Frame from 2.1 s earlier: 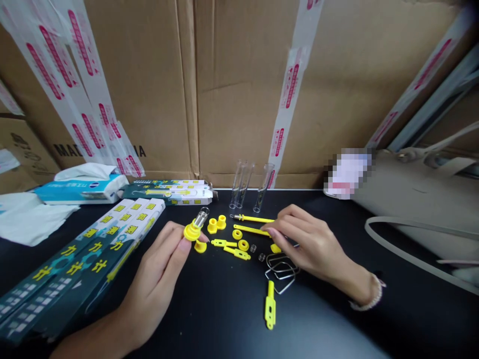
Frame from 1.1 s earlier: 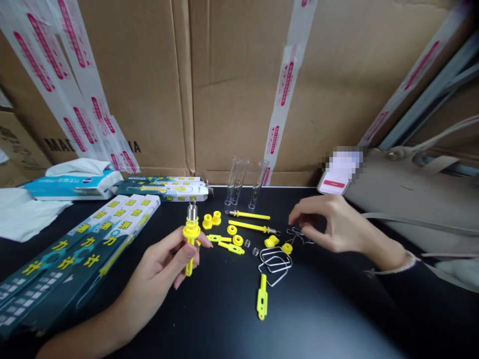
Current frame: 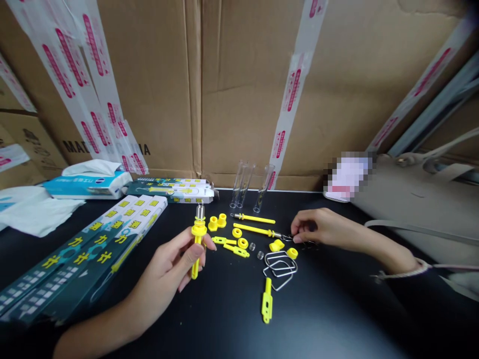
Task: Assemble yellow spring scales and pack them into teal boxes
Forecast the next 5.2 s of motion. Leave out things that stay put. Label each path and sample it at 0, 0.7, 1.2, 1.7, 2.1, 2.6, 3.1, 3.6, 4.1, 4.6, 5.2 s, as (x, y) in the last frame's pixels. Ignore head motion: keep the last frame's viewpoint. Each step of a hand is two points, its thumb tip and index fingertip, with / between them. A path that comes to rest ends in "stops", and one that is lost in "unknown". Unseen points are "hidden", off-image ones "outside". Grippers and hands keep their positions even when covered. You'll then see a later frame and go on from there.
yellow rod with spring and collar: (198, 240) (197, 238) (197, 240) (199, 240) (197, 239) (197, 242) (190, 247) (191, 235) (197, 242) (197, 241) (208, 251)
metal S-shaped hook: (295, 240) (301, 240) (306, 235) (249, 253) (215, 274) (220, 276) (224, 275) (217, 275) (213, 280) (209, 273) (211, 287)
left hand: (206, 239)/(211, 249) (207, 237)/(211, 250) (206, 237)/(211, 250) (211, 240)/(213, 245) (211, 242)/(213, 245) (212, 246)/(208, 254) (206, 253)/(205, 268) (204, 233)/(203, 249) (207, 240)/(204, 257) (212, 236)/(205, 249) (220, 254)/(209, 265)
right hand: (290, 239)/(293, 237) (300, 236)/(301, 233) (299, 225)/(309, 231) (250, 233)/(250, 245) (213, 262)/(216, 267) (217, 259)/(222, 265) (221, 260)/(225, 258) (216, 265)/(213, 257) (230, 274)/(217, 268) (233, 281)/(213, 267) (224, 290)/(226, 295)

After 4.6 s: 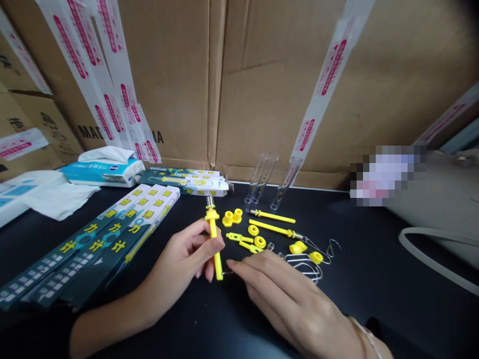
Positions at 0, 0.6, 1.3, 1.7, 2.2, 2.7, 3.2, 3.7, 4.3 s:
yellow rod with spring and collar: (214, 237) (225, 249) (226, 253) (225, 252) (226, 253) (226, 253) (222, 245) (223, 247) (227, 247)
metal S-shaped hook: (227, 273) (228, 289) (232, 292) (231, 292) (231, 293) (232, 293) (233, 283) (237, 291) (229, 287)
left hand: (232, 234)/(221, 247) (240, 253)/(226, 263) (243, 246)/(230, 265) (240, 247)/(229, 266) (238, 248)/(230, 267) (241, 248)/(232, 268) (236, 243)/(232, 260) (239, 245)/(234, 257) (242, 248)/(234, 228)
right hand: (254, 285)/(232, 267) (245, 294)/(245, 298) (242, 300)/(244, 305) (243, 299)/(244, 300) (244, 304)/(241, 300) (246, 301)/(242, 296) (239, 289)/(242, 297) (229, 296)/(234, 292) (242, 283)/(243, 311)

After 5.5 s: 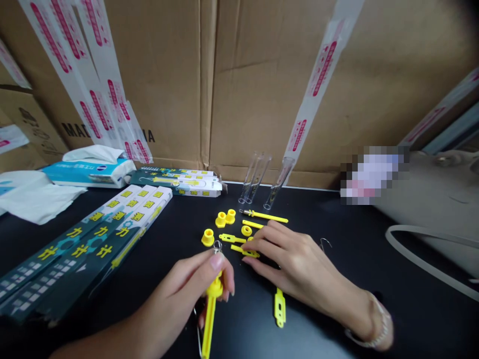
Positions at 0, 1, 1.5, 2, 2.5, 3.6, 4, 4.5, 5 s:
yellow rod with spring and collar: (212, 304) (204, 314) (204, 328) (202, 305) (198, 293) (191, 307) (187, 313) (188, 316) (184, 328)
metal S-shaped hook: (198, 329) (177, 357) hidden hidden hidden hidden hidden hidden hidden
yellow slotted plastic stem: (246, 251) (243, 248) (258, 252) (261, 244) (262, 242) (261, 255) (258, 256) (252, 260) (251, 276)
left hand: (224, 249)/(231, 289) (224, 255)/(233, 275) (232, 266)/(228, 266) (232, 258)/(226, 262) (226, 248)/(221, 245) (230, 258)/(221, 257) (230, 262)/(223, 259) (232, 264)/(224, 262) (234, 271)/(227, 267)
right hand: (249, 258)/(246, 253) (239, 257)/(239, 248) (250, 254)/(258, 261) (256, 244)/(251, 250) (261, 240)/(259, 247) (258, 256)/(258, 260) (250, 259)/(252, 263) (242, 258)/(253, 268) (239, 276)/(256, 291)

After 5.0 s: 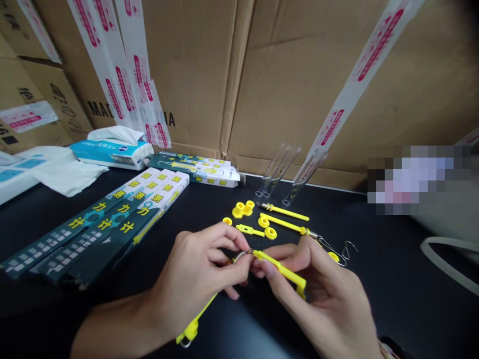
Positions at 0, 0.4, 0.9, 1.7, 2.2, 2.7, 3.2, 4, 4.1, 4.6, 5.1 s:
yellow rod with spring and collar: (204, 309) (205, 307) (205, 305) (207, 301) (206, 303) (210, 295) (211, 289) (205, 305) (194, 323) (193, 326) (193, 328)
yellow slotted plastic stem: (278, 267) (275, 270) (268, 274) (264, 272) (272, 261) (289, 252) (287, 249) (276, 261) (275, 263) (272, 277) (268, 276)
left hand: (255, 261)/(247, 256) (254, 262)/(246, 257) (256, 261)/(247, 255) (249, 264)/(244, 259) (252, 257)/(242, 248) (252, 251)/(243, 249) (248, 247)/(247, 241) (251, 257)/(244, 255) (250, 259)/(245, 257) stops
right hand: (262, 266)/(282, 283) (261, 267)/(280, 289) (258, 266)/(275, 299) (255, 258)/(278, 291) (253, 253)/(279, 280) (272, 245)/(294, 267) (282, 241)/(298, 262) (259, 254)/(280, 278) (258, 259)/(279, 282) (259, 268)/(281, 296) (257, 269)/(273, 296)

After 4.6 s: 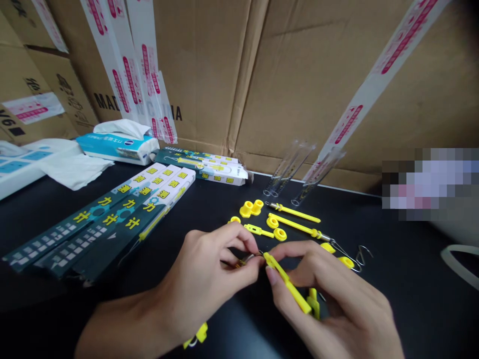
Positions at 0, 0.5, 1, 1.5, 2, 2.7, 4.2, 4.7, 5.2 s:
yellow rod with spring and collar: (201, 330) (201, 332) (201, 333) (201, 333) (201, 333) (199, 334) (222, 292) (238, 304) (236, 304)
yellow slotted plastic stem: (287, 282) (282, 281) (279, 281) (277, 276) (275, 271) (280, 267) (271, 247) (277, 252) (281, 256)
left hand: (260, 260)/(258, 259) (259, 262)/(257, 261) (257, 262)/(257, 263) (253, 261)/(254, 264) (253, 263)/(253, 266) (257, 268)/(241, 258) (263, 232)/(251, 269) unknown
right hand: (272, 272)/(298, 304) (269, 272)/(288, 303) (265, 270)/(284, 302) (263, 263)/(286, 295) (260, 261)/(284, 285) (260, 256)/(279, 282) (289, 256)/(274, 248) (282, 256)/(263, 262) (272, 256)/(263, 261)

